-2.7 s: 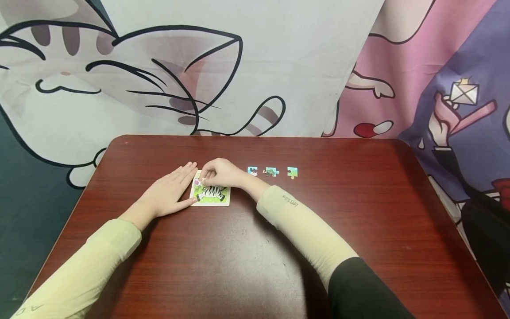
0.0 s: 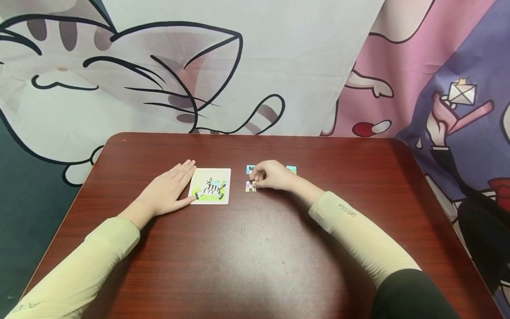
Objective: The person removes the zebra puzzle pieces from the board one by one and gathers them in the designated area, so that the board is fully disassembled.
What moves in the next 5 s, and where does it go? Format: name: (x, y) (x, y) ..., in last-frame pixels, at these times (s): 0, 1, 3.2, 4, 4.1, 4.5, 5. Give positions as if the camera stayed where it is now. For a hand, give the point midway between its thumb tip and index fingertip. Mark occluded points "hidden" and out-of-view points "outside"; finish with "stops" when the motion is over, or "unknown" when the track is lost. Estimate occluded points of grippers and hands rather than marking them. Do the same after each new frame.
right hand: (252, 184) (228, 178) (210, 185) (210, 184) (210, 184) (210, 183) (209, 178)

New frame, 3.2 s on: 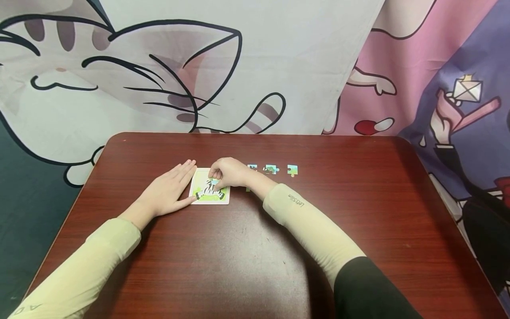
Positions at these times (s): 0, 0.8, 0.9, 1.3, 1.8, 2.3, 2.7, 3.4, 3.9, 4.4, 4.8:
striped zebra body puzzle piece: (212, 184) (212, 183) (212, 183) (212, 184) (212, 184) (213, 184) (216, 182) (239, 177) (256, 178) (270, 181) (273, 186)
right hand: (211, 185) (211, 184) (211, 183) (210, 183) (209, 178) (209, 178) (213, 174) (238, 169) (256, 168) (270, 173) (272, 179)

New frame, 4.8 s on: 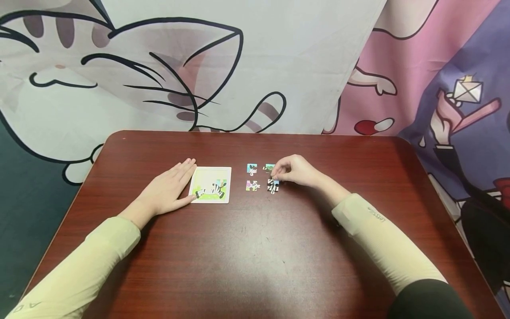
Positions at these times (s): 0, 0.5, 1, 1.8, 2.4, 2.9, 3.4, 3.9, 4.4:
right hand: (272, 178) (271, 180) (271, 181) (272, 182) (266, 178) (249, 175) (233, 177) (226, 180) (221, 180)

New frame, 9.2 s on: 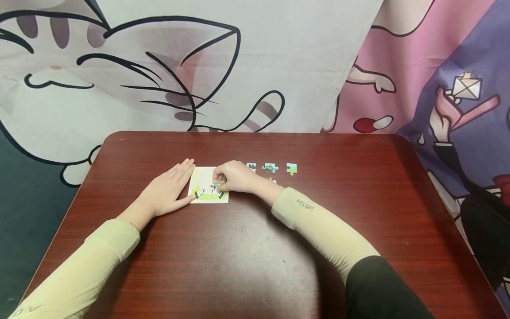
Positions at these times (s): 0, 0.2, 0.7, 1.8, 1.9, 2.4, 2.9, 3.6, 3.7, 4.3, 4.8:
blue-green zebra tail puzzle piece: (218, 183) (219, 183) (219, 182) (250, 174) (255, 173) (275, 179) (289, 185) stops
right hand: (216, 187) (216, 187) (216, 186) (248, 179) (253, 178) (274, 183) (290, 189) (292, 190) stops

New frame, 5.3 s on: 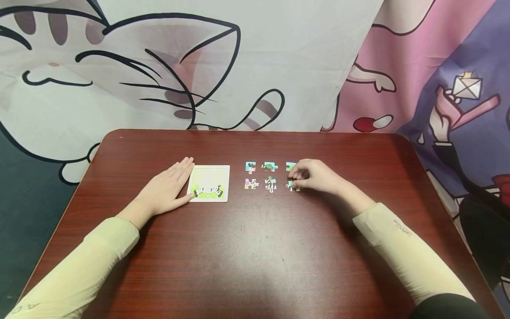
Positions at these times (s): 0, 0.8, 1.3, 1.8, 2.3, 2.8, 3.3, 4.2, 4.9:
right hand: (291, 182) (255, 181) (230, 185) (217, 185) (210, 185) (204, 187) (199, 188) (196, 190) (195, 191)

